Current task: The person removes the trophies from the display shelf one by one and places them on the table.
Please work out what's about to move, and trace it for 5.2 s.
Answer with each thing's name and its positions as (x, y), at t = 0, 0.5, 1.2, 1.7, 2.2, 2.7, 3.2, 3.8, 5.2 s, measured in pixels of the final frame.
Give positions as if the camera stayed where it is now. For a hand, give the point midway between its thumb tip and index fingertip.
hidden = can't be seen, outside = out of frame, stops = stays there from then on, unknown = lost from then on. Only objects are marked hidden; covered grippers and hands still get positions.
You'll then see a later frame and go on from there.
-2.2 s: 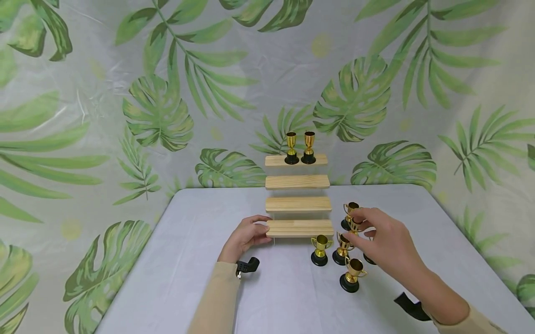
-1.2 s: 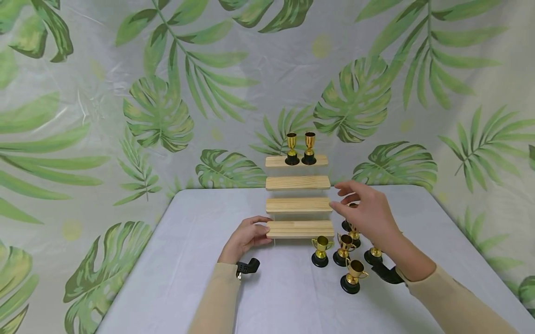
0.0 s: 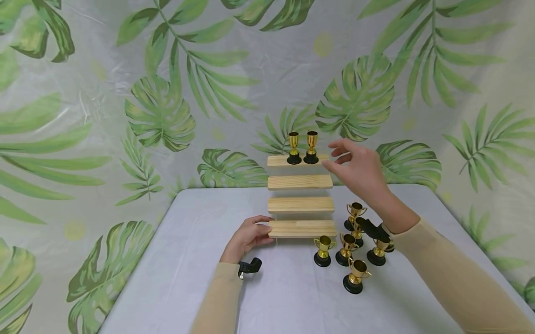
small gold trophy with black base: (311, 148) (311, 148) (311, 148) (312, 148) (312, 148) (312, 149) (315, 145) (328, 143) (373, 182)
right hand: (329, 155) (325, 141) (317, 131) (313, 135) (311, 138) (312, 138) (314, 134) (325, 132) (373, 171)

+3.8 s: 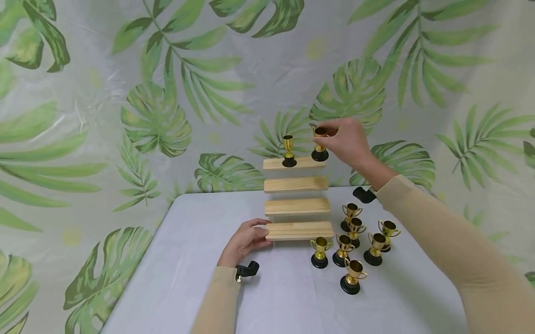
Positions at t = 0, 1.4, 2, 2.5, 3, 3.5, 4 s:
small gold trophy with black base: (320, 145) (363, 182) (372, 212) (375, 236) (371, 257) (369, 263) (368, 263)
right hand: (317, 134) (365, 172) (375, 201) (376, 226) (372, 245) (368, 251) (368, 251)

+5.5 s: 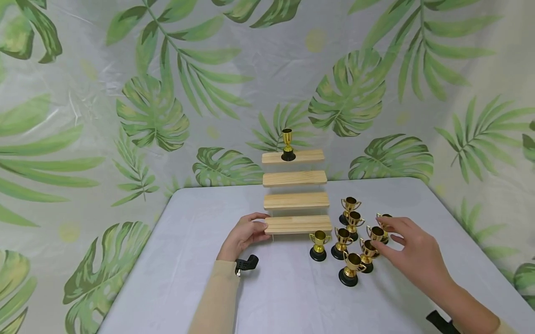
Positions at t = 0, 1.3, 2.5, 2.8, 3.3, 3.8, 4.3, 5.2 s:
right hand: (377, 231) (349, 182) (306, 147) (296, 139) (288, 132) (286, 135) (286, 136) (286, 142)

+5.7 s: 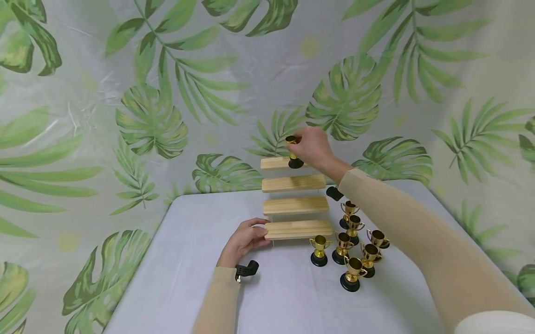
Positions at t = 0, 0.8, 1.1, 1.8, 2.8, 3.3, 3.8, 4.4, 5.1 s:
small gold trophy with black base: (294, 153) (320, 152) (330, 154) (361, 164) (401, 211) (412, 238) (407, 256) (403, 263) (403, 263)
right hand: (293, 148) (320, 143) (332, 144) (361, 152) (405, 201) (414, 227) (410, 246) (405, 254) (405, 252)

